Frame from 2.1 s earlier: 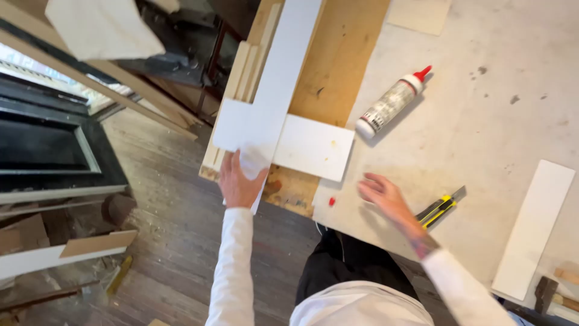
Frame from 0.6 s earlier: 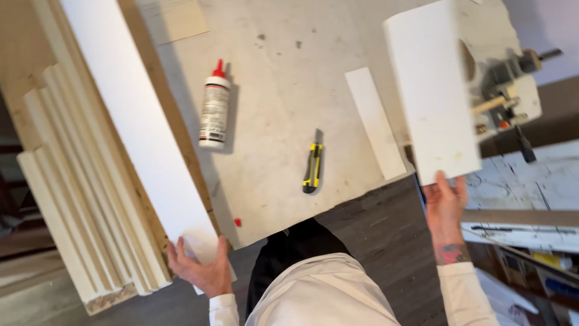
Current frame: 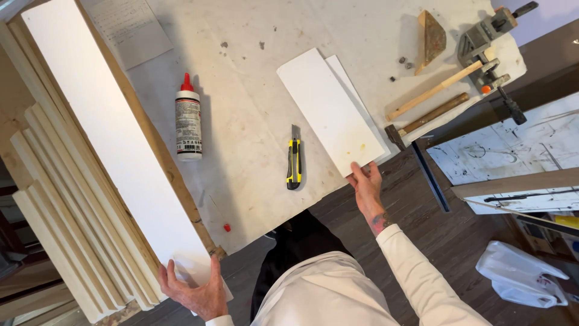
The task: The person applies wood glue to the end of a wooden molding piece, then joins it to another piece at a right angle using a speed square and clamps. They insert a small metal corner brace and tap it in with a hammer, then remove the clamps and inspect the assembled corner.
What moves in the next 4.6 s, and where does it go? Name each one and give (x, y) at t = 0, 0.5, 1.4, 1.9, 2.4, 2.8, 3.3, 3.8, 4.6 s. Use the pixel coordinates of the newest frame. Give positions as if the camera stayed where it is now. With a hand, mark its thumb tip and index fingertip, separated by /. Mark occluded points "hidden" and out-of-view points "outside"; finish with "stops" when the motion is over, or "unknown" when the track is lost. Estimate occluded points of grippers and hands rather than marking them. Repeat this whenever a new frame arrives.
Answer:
long white board: (122, 145) (124, 149) (124, 152) (148, 144) (265, 8) outside outside outside outside
wide short white board: (330, 113) (331, 94) stops
narrow short white board: (359, 107) (353, 109) (312, 124) (339, 118) (321, 77) stops
left hand: (213, 259)/(170, 263) (211, 259)/(167, 263) (211, 256)/(167, 260) (223, 246)/(179, 249) (270, 133)/(237, 107) outside outside outside outside
right hand: (354, 164)/(359, 159) (367, 158)/(380, 139) (311, 179)/(339, 146) (337, 175)/(364, 142) (395, 90)/(402, 65) outside outside outside outside

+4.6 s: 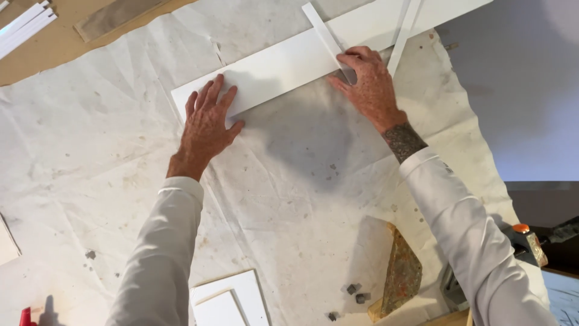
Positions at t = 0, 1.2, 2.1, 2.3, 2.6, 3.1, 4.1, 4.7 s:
left hand: (240, 126)/(233, 90) (248, 113)/(248, 84) (240, 113)/(242, 89) (243, 121)/(246, 99) (300, 206)/(297, 202) outside outside outside
right hand: (330, 80)/(339, 57) (319, 65)/(331, 42) (357, 61)/(353, 52) (364, 50)/(359, 45) unknown

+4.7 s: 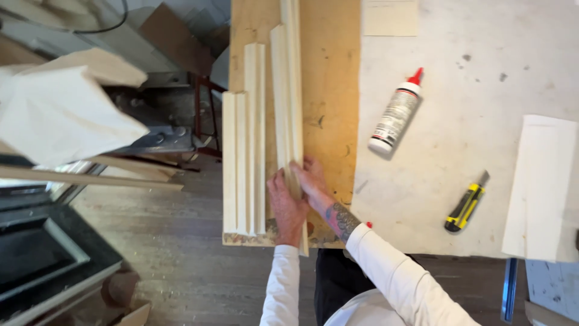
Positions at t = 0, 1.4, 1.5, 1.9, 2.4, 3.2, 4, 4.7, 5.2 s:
short wooden molding: (283, 131) (427, 157) (423, 160) (409, 160) (431, 158) stops
short wooden molding: (291, 131) (480, 164) (476, 167) (468, 175) (468, 175) (402, 160) hidden hidden hidden
long wooden molding: (296, 104) (463, 130) (459, 133) (455, 137) (492, 126) hidden hidden hidden outside
long wooden molding: (300, 101) (506, 115) (502, 118) (505, 128) stops
left hand: (308, 198)/(283, 172) (421, 207)/(413, 190) (413, 205)/(404, 187) (404, 201)/(392, 178) (540, 199)/(504, 163) (407, 175)/(404, 159) (462, 106)/(462, 90) (431, 176)/(423, 167) (441, 129)/(440, 116)
right hand: (287, 166)/(297, 159) (424, 202)/(433, 182) (428, 204)/(437, 181) (447, 199)/(448, 187) (516, 254)/(519, 235) unknown

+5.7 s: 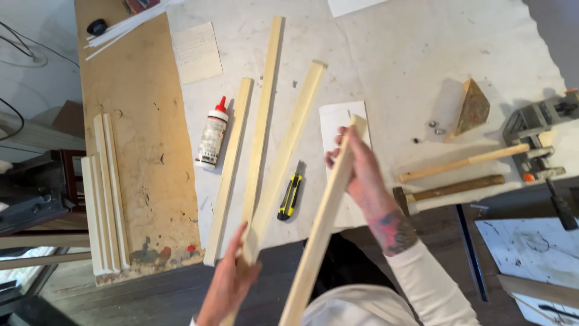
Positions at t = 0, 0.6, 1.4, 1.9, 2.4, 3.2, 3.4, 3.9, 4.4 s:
short wooden molding: (279, 181) (290, 265) (281, 258) (285, 297) (284, 297) (281, 297) (272, 290) (250, 282) (253, 297)
long wooden molding: (323, 222) (309, 271) (302, 260) (307, 300) (306, 301) (303, 300) (293, 294) (270, 279) (270, 290)
left hand: (259, 262)/(246, 222) outside (305, 301)/(271, 269) outside/(273, 313) outside/(274, 312) outside/(272, 310) outside/(265, 309) (270, 319)/(235, 296) (275, 320)/(243, 313)
right hand: (353, 127)/(340, 130) (320, 188)/(309, 179) (287, 231)/(289, 227) (288, 271)/(307, 262) (290, 268)/(307, 263) (291, 257)/(296, 244) (282, 259)/(276, 235) (259, 181)/(266, 185) (210, 128)/(202, 122)

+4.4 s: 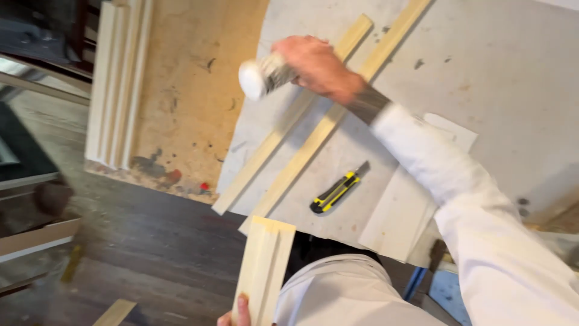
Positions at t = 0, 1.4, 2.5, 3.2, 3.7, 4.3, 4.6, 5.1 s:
glue bottle with red nozzle: (276, 71) outside outside outside outside outside outside (462, 323)
short wooden molding: (255, 276) (273, 318) outside outside outside outside stops
long wooden molding: (275, 279) outside outside outside outside outside outside outside
left hand: (272, 315)/(242, 293) outside/(269, 324) outside outside outside outside stops
right hand: (296, 68)/(291, 54) outside/(450, 277) outside/(461, 300) outside/(459, 296) outside/(458, 290) outside/(450, 291) outside/(447, 278) outside/(438, 252)

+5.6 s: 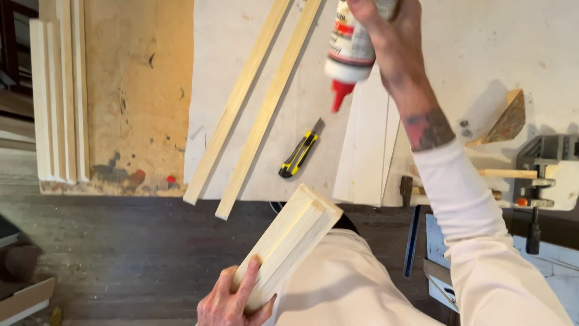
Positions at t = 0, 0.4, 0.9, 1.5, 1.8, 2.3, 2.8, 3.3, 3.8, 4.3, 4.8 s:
glue bottle with red nozzle: (355, 38) (342, 44) (339, 53) stops
short wooden molding: (269, 245) (252, 235) (263, 238) (275, 268) (277, 272) (278, 276) (276, 275) stops
long wooden molding: (291, 256) (277, 241) (289, 249) (300, 287) (303, 291) (304, 295) (302, 292) (302, 291) (303, 294) (302, 291) (301, 289)
left hand: (270, 294)/(254, 261) (260, 288)/(236, 252) (270, 295)/(250, 251) outside/(260, 281) outside/(262, 288) outside/(260, 291) outside/(260, 289) outside/(259, 287) outside/(261, 289) outside/(261, 287) outside/(261, 287)
right hand: outside (332, 35)/(351, 39) (354, 133)/(332, 122) (384, 240)/(336, 228) (396, 255)/(337, 230) (414, 276)/(332, 228) (404, 269)/(327, 223) (403, 270)/(329, 221) (421, 264)/(346, 240) (425, 274)/(347, 247) (409, 274)/(338, 239)

